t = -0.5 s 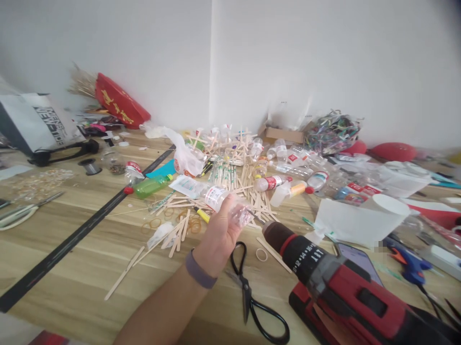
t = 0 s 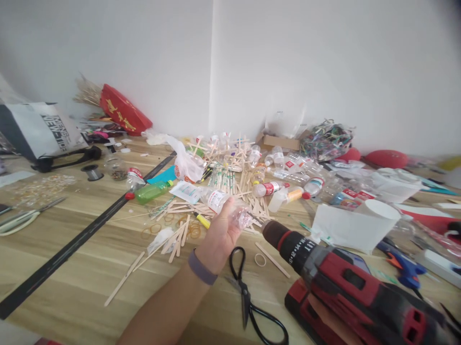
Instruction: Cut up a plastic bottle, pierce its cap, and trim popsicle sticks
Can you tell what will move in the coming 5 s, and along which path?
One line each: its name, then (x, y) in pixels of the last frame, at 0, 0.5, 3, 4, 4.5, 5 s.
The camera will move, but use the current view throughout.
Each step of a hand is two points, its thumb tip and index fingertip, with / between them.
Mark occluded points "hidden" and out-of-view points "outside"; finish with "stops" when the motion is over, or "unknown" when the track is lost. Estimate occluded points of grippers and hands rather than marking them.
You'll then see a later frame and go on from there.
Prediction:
clear plastic bottle with white label: (224, 205) (224, 205) (224, 197) (232, 198) (232, 197) (219, 195)
left hand: (234, 197)/(236, 197) (234, 198)/(235, 197) (227, 188)/(230, 191) (242, 194)/(244, 196) (243, 192)/(244, 195) (220, 184)/(222, 186)

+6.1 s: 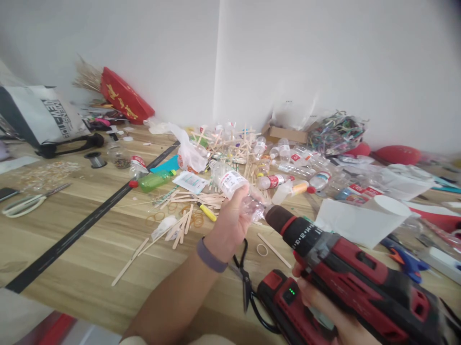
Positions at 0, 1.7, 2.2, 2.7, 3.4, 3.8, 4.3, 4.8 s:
red and black cordless drill: (341, 285) (339, 188) (328, 190) stops
clear plastic bottle with white label: (237, 189) (219, 226) (214, 228) (220, 218) (214, 237) (249, 243) (248, 251) (246, 253)
black loop-handled scissors: (246, 283) (246, 283) (246, 283) (246, 283) (257, 271) (272, 249) (275, 235) (275, 235)
left hand: (249, 186)/(251, 187) (215, 232)/(224, 227) (212, 237)/(225, 230) (223, 226)/(227, 221) (217, 253)/(227, 238) (249, 251)/(258, 252) (245, 256)/(254, 267) (239, 252)/(250, 264)
right hand: (305, 292)/(308, 274) (325, 181)/(324, 190) (312, 185)/(312, 194) (347, 241)/(342, 236) (280, 301)/(270, 293) (282, 267)/(278, 266) (250, 255)/(252, 231) (270, 221)/(257, 215)

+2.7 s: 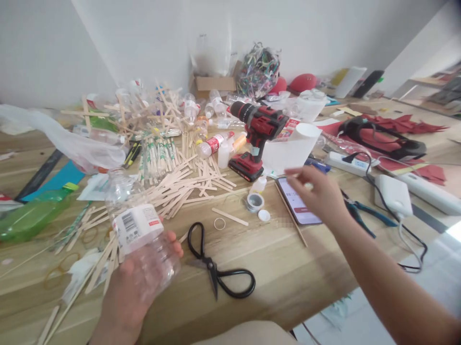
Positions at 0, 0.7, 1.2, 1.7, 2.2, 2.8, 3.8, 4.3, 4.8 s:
clear plastic bottle with white label: (140, 233) (111, 283) (176, 253) (192, 253) (188, 264) (168, 260) (147, 243) (136, 257) (136, 257)
black loop-handled scissors: (212, 267) (219, 247) (227, 217) (215, 216) (215, 216) (215, 216) (215, 216) (215, 216) (224, 212)
white bottle cap: (264, 217) (264, 217) (264, 217) (264, 217) (264, 217) (264, 217) (256, 224) (205, 257) (191, 241)
left hand: (132, 255)/(159, 227) outside/(143, 271) (164, 289)/(195, 256) (182, 270)/(205, 263) (170, 275)/(199, 263) (172, 274)/(162, 229) (157, 245)/(148, 221) (208, 262)/(210, 237) (194, 242)/(194, 231)
right hand: (282, 181)/(278, 176) (245, 262)/(235, 259) (240, 229)/(237, 228) (183, 271)/(191, 224) (200, 209)/(191, 201) (209, 236)/(208, 228) (251, 229)/(253, 222) (203, 255)/(202, 265) (230, 226)/(232, 224)

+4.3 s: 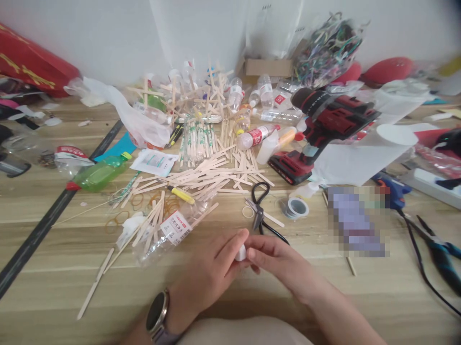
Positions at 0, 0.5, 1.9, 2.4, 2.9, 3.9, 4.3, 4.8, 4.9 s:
black loop-handled scissors: (260, 213) (259, 211) (250, 273) (252, 292) (251, 243) (248, 242) stops
white bottle cap: (241, 252) (223, 230) (233, 266) hidden hidden (240, 252) stops
left hand: (245, 258)/(251, 234) (226, 233)/(229, 222) (232, 241)/(239, 242) (242, 255)/(246, 264) unknown
right hand: (241, 250)/(234, 257) (261, 226)/(264, 225) (247, 278)/(259, 292) (247, 294)/(260, 306) (255, 250)/(257, 247) (267, 246)/(255, 238) (272, 248)/(258, 244) stops

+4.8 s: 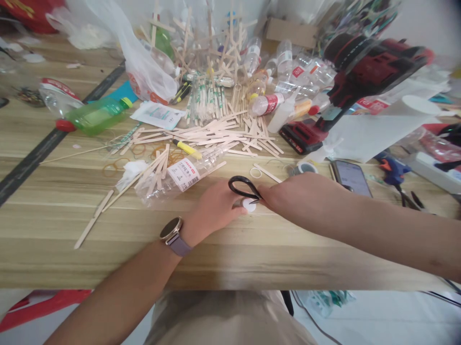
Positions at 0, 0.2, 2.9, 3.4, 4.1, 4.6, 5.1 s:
black loop-handled scissors: (256, 196) (256, 196) (241, 207) (253, 204) (273, 200) (284, 223) (255, 216)
white bottle cap: (249, 205) (250, 205) (243, 200) (243, 200) (238, 199) (242, 202) (237, 198)
left hand: (246, 208)/(253, 200) (246, 208)/(253, 199) (209, 176)/(214, 172) (207, 175)/(212, 171) (207, 170)/(209, 163) (248, 213)/(248, 193) (241, 200)/(236, 217)
right hand: (286, 197)/(269, 198) (286, 197)/(268, 197) (264, 205)/(267, 205) unknown

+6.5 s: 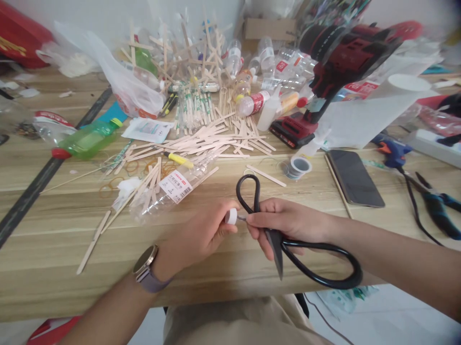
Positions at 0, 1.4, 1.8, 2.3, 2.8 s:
black loop-handled scissors: (275, 235) (269, 225) (267, 241) (273, 244) (276, 216)
white bottle cap: (231, 217) (232, 230) (224, 216) (229, 221) (219, 206)
left hand: (237, 224)/(242, 213) (245, 243)/(254, 219) (234, 220)/(241, 224) (239, 233)/(247, 215) (216, 197)/(239, 207)
right hand: (242, 220)/(255, 243) (251, 235)/(255, 250) (253, 224)/(249, 224) (242, 222)/(252, 250) (253, 214)/(260, 231)

